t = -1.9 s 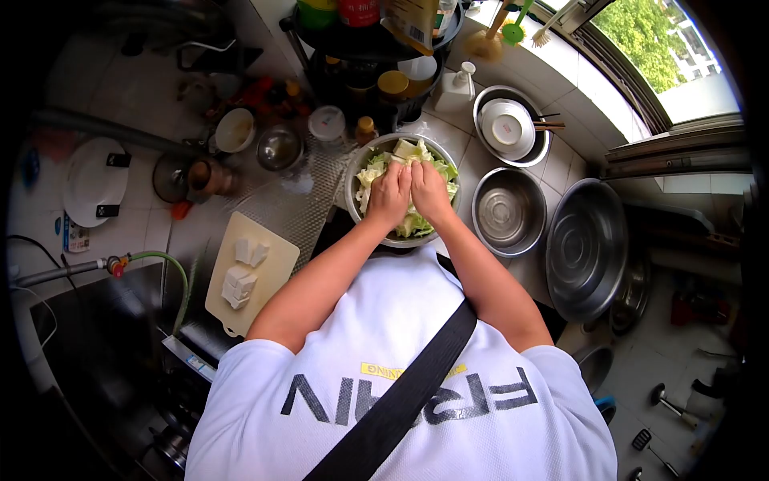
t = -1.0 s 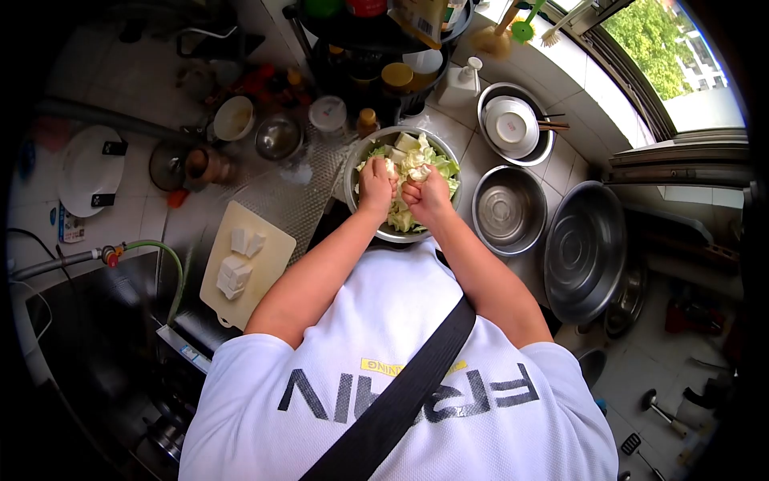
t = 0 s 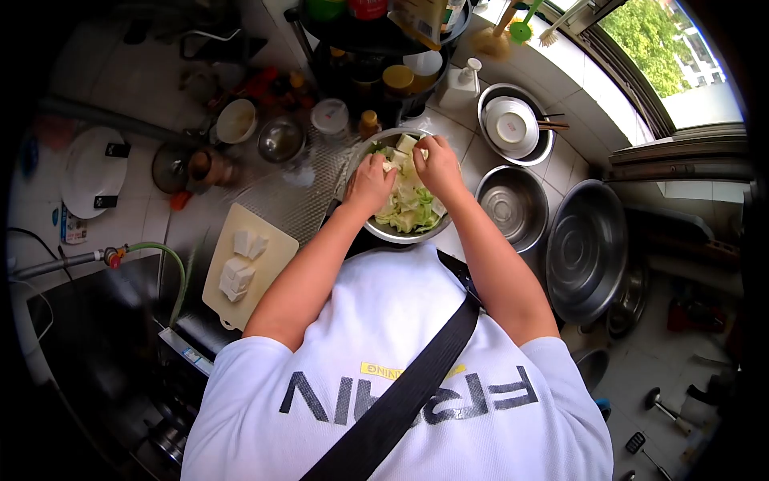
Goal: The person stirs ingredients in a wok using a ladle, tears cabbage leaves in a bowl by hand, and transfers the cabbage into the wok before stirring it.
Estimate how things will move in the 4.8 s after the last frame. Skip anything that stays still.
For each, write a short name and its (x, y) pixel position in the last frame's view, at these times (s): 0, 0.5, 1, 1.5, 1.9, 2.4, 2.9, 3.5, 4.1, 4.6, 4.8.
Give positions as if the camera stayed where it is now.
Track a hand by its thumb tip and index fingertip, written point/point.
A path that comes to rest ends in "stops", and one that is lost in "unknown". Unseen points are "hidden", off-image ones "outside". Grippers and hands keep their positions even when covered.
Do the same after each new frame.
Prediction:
left hand: (394, 168)/(383, 161) (381, 161)/(378, 145) (410, 149)/(407, 154) (413, 149)/(422, 164) (407, 153)/(411, 164) (404, 154)/(403, 167) (405, 149)/(411, 163) (412, 154)/(408, 151) (417, 146)/(414, 162) (421, 157)/(415, 166) (424, 164)/(415, 170)
right hand: (416, 154)/(420, 147) (409, 150)/(405, 133) (429, 150)/(426, 153) (436, 151)/(424, 164) (432, 151)/(422, 163) (434, 162)/(435, 164) (437, 152)/(429, 159) (443, 163)/(440, 153) (426, 150)/(424, 163) (419, 155)/(415, 174) (419, 158)/(417, 176)

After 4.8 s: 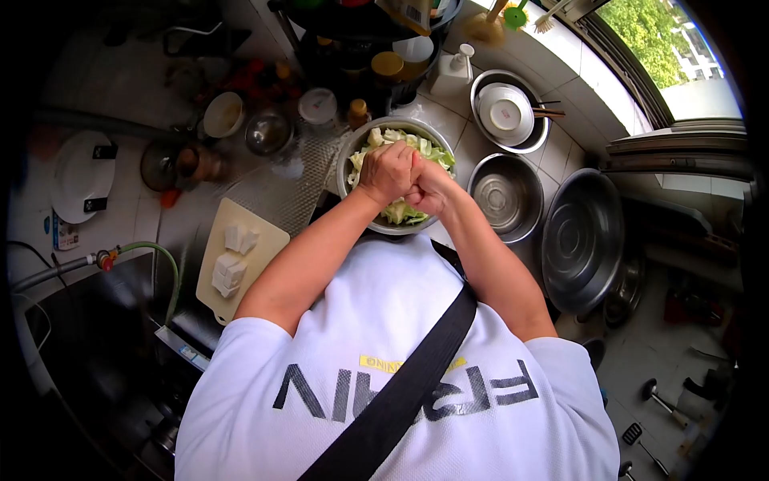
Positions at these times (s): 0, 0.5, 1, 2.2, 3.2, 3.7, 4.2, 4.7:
left hand: (415, 154)/(406, 160) (400, 152)/(402, 153) (404, 138)/(407, 161) (404, 151)/(405, 156) (385, 145)/(389, 157) (380, 156)/(377, 153) (377, 152)/(371, 151) (413, 145)/(405, 144)
right hand: (410, 147)/(408, 166) (416, 150)/(414, 164) (411, 146)/(412, 161) (413, 148)/(412, 170) (399, 139)/(403, 165) (437, 200)/(435, 180) (431, 191)/(438, 170) (417, 139)/(408, 150)

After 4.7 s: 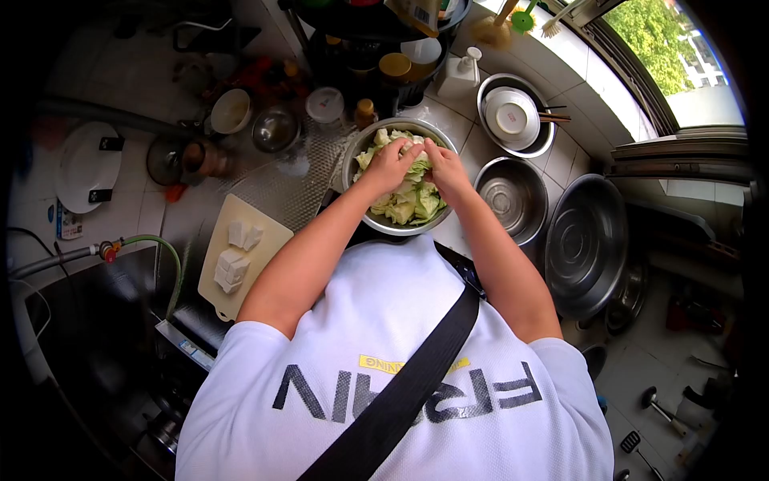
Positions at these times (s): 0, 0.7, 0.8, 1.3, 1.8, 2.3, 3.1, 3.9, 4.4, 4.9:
left hand: (419, 145)/(412, 144) (393, 124)/(398, 140) (389, 120)/(391, 135) (376, 152)/(371, 150) (377, 196)/(365, 178) (379, 187)/(366, 172) (376, 186)/(360, 173) (378, 185)/(365, 175) (396, 196)/(393, 175) (410, 142)/(401, 131)
right hand: (424, 140)/(414, 151) (413, 151)/(414, 144) (421, 148)/(423, 141) (430, 178)/(431, 166) (399, 190)/(398, 179) (422, 192)/(427, 183) (398, 182)/(402, 158) (406, 186)/(408, 162) (415, 181)/(416, 165) (435, 152)/(444, 140)

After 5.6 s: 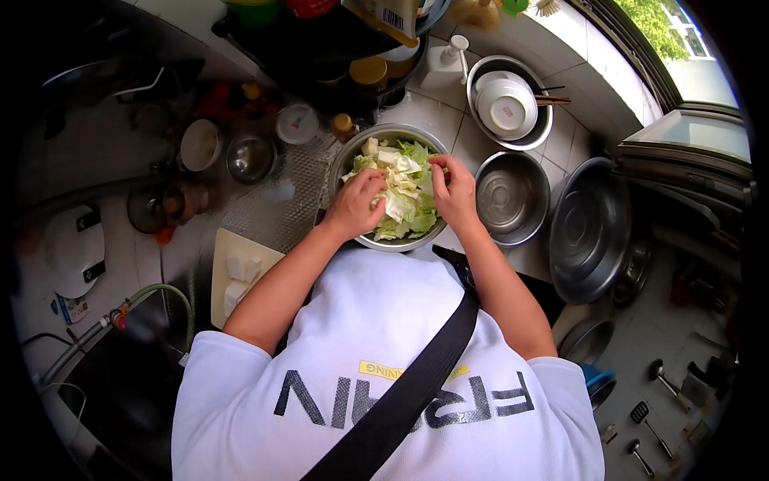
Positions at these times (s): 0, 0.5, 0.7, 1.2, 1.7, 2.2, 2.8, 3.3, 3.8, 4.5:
torn cabbage leaves: (399, 189) (394, 188) (394, 190) (397, 196) (393, 198) (389, 205) (389, 207) (391, 197) (388, 210) (390, 207)
left hand: (382, 200)/(384, 188) (380, 183)/(374, 168) (385, 169)/(381, 152) (388, 182)/(395, 161) (393, 169)/(393, 160) (407, 160)/(404, 167) (400, 170)/(401, 175) (416, 156)/(406, 157) (403, 173)/(407, 186) (404, 174)/(398, 181)
right hand: (436, 168)/(432, 163) (396, 174)/(402, 155) (408, 170)/(415, 156) (405, 162)/(416, 157) (436, 155)/(427, 173) (420, 154)/(422, 170) (407, 174)/(406, 186) (415, 174)/(418, 168) (411, 172)/(420, 191) (403, 168)/(406, 188)

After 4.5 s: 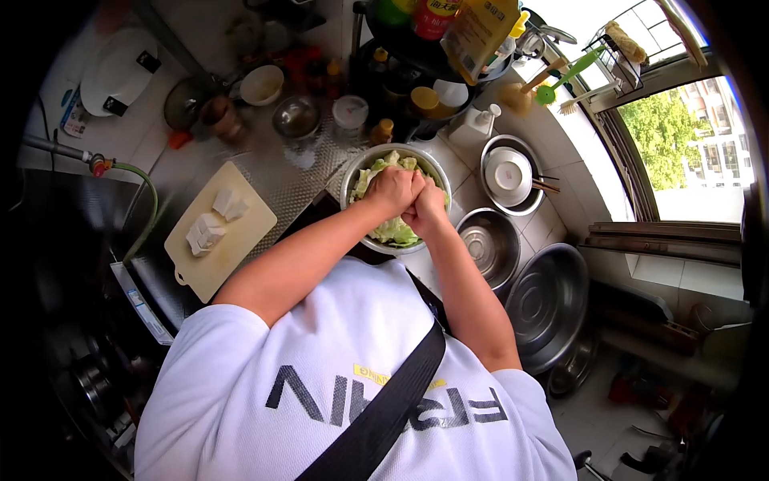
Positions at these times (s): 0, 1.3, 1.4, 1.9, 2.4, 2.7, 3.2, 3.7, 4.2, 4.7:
left hand: (420, 176)/(410, 184) (412, 167)/(405, 179) (412, 161)/(406, 172) (385, 151)/(388, 155) (380, 168)/(379, 162) (372, 172)/(371, 165) (416, 165)/(413, 172) (429, 173)/(422, 179) (415, 162)/(406, 169) (423, 168)/(418, 176)
right hand: (419, 175)/(416, 188) (415, 174)/(422, 189) (419, 167)/(424, 183) (423, 191)/(432, 187) (403, 163)/(402, 170) (401, 164)/(403, 163) (437, 177)/(436, 175) (423, 179)/(430, 193) (448, 170)/(438, 182) (421, 167)/(407, 183)

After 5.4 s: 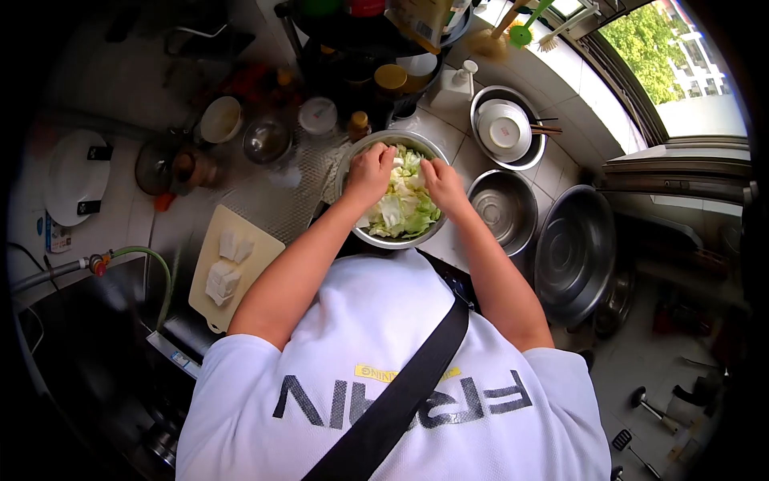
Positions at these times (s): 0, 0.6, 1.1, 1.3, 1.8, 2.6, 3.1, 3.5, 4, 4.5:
steel mixing bowl: (395, 190) (393, 189) (383, 208) (330, 264) (194, 334) (148, 352) (136, 362) (121, 377) (129, 365) (124, 372)
torn cabbage leaves: (399, 192) (395, 192) (384, 210) (333, 265) (189, 346) (158, 379) (160, 398) (163, 409) stops
metal ladle with purple handle: hidden hidden hidden hidden (169, 401) (173, 418) (169, 427) (177, 421) (185, 423) (185, 423)
left hand: (392, 150)/(388, 154) (342, 201)/(338, 200) (333, 230)/(333, 215) (294, 312)/(287, 295) (174, 385)/(177, 391) (176, 418)/(183, 416) (174, 425)/(181, 427) (197, 421)/(186, 419) (143, 416)/(140, 412) (143, 377)/(141, 373)
right hand: (425, 160)/(425, 171) (446, 178)/(448, 170) (431, 196)/(427, 176) (381, 238)/(383, 216) (185, 318)/(197, 319) (139, 348)/(145, 343) (135, 360)/(129, 351) (120, 371)/(115, 363) (122, 353)/(135, 355) (124, 366)/(130, 362)

